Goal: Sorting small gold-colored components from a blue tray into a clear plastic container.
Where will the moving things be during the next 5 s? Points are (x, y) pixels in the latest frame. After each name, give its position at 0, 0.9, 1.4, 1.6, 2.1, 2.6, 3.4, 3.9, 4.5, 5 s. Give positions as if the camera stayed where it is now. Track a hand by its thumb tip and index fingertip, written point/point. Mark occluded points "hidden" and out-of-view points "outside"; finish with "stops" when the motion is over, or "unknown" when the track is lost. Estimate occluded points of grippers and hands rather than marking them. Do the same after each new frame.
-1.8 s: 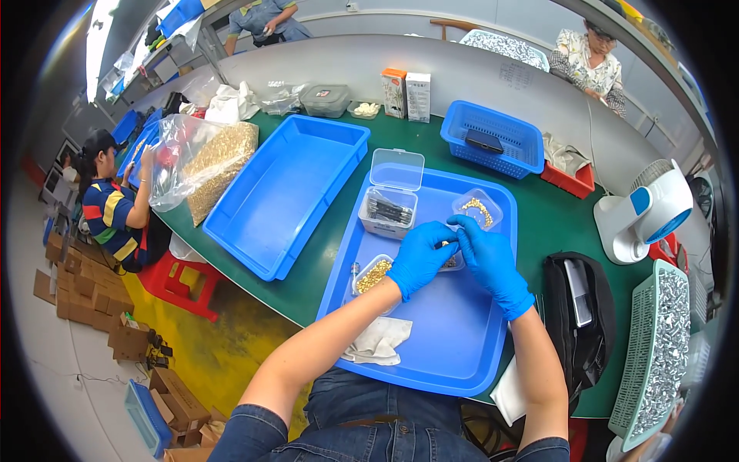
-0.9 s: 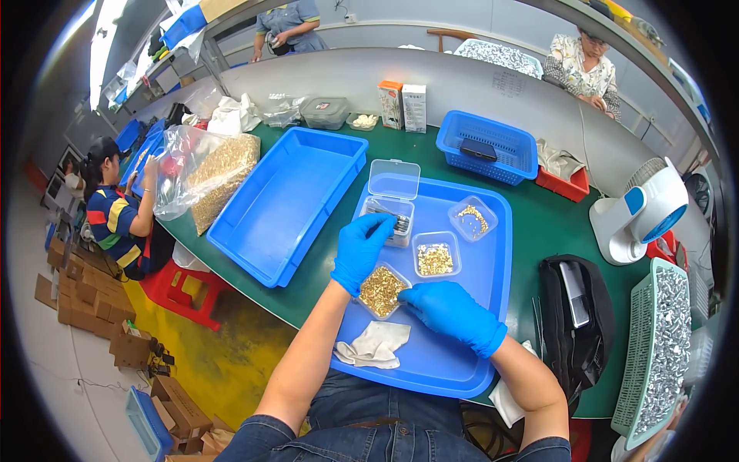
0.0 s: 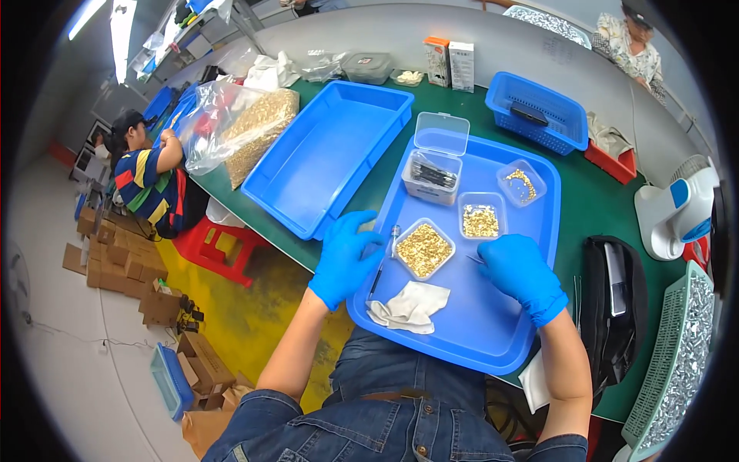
small clear vial: (394, 241) (393, 258) (413, 276) (411, 281) (405, 286) (389, 281) stops
thin metal pin: (475, 259) (466, 245) (460, 233) (452, 244) (432, 270) (428, 270) (427, 271) stops
left hand: (379, 250)/(377, 238) (397, 286)/(390, 234) (414, 292)/(416, 272) (415, 292)/(416, 274) (413, 295)/(414, 278) (407, 283)/(407, 277) (408, 285)/(408, 283) (409, 285)/(409, 282) (411, 286)/(409, 277) unknown
right hand: (486, 263)/(489, 257) (442, 268)/(441, 253) (464, 237)/(457, 230) (457, 239)/(450, 233) (441, 261)/(440, 253) stops

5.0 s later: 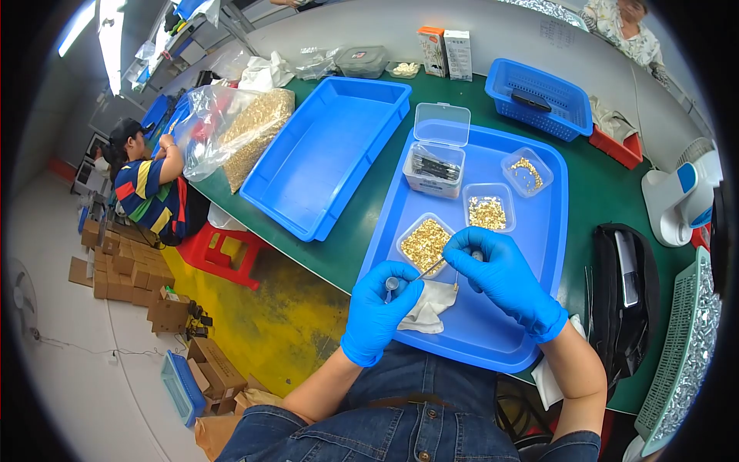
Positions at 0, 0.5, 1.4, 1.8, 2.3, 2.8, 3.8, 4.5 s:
small clear vial: (395, 281) (399, 277) (414, 274) (419, 280) (425, 290) (431, 291) (431, 284) hidden
thin metal pin: (430, 269) (433, 267) (437, 268) (435, 271) (437, 278) (440, 279) (438, 286) (444, 277)
right hand: (448, 254)/(447, 252) (449, 251)/(448, 251) (452, 251)/(451, 250) (452, 256)/(449, 256) (451, 261)/(449, 260) (449, 267)/(447, 265) (449, 271)/(451, 265) (451, 263)/(452, 258)

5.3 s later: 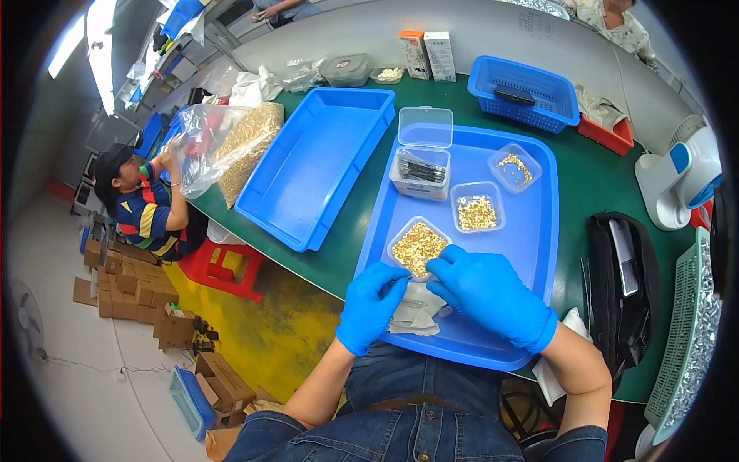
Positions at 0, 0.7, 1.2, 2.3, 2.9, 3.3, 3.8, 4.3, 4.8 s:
clear tub full of gold parts: (418, 248) (418, 237) (437, 222) (437, 219) (415, 218) (416, 212) stops
clear tub half filled with gold parts: (477, 209) (472, 212) (481, 211) (482, 202) (476, 215) (477, 214) (492, 217) stops
clear tub with few gold parts: (515, 169) (515, 169) (515, 169) (515, 169) (515, 169) (515, 169) (481, 174) (441, 203) (454, 206)
left hand: (403, 284)/(404, 275) (413, 274)/(415, 261) (417, 234)/(420, 223) (422, 236)/(425, 225) (396, 247)/(396, 236) (453, 255)/(458, 238) (440, 234)/(439, 216) (423, 219)/(415, 194) (440, 236)/(424, 196)
right hand: (436, 294)/(439, 277) (490, 231)/(490, 227) (489, 228)/(489, 225) (459, 225)/(456, 216) (490, 203)/(491, 201) (513, 202)/(514, 201) (504, 218)/(499, 208) (477, 248)/(467, 237) (492, 206)/(489, 202)

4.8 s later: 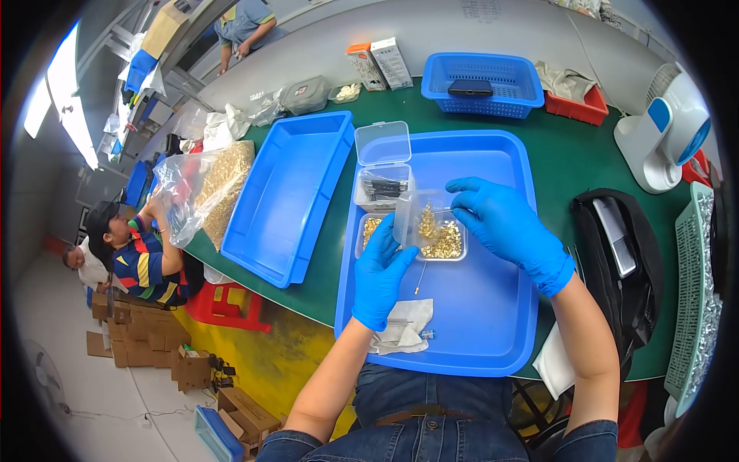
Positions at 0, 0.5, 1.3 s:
clear tub with few gold parts: (423, 219) (436, 233) (492, 200)
left hand: (413, 251)/(392, 214) (426, 264)/(419, 224) (430, 270)/(432, 256)
right hand: (460, 213)/(457, 208) (476, 224)/(471, 217) (506, 183)/(507, 179)

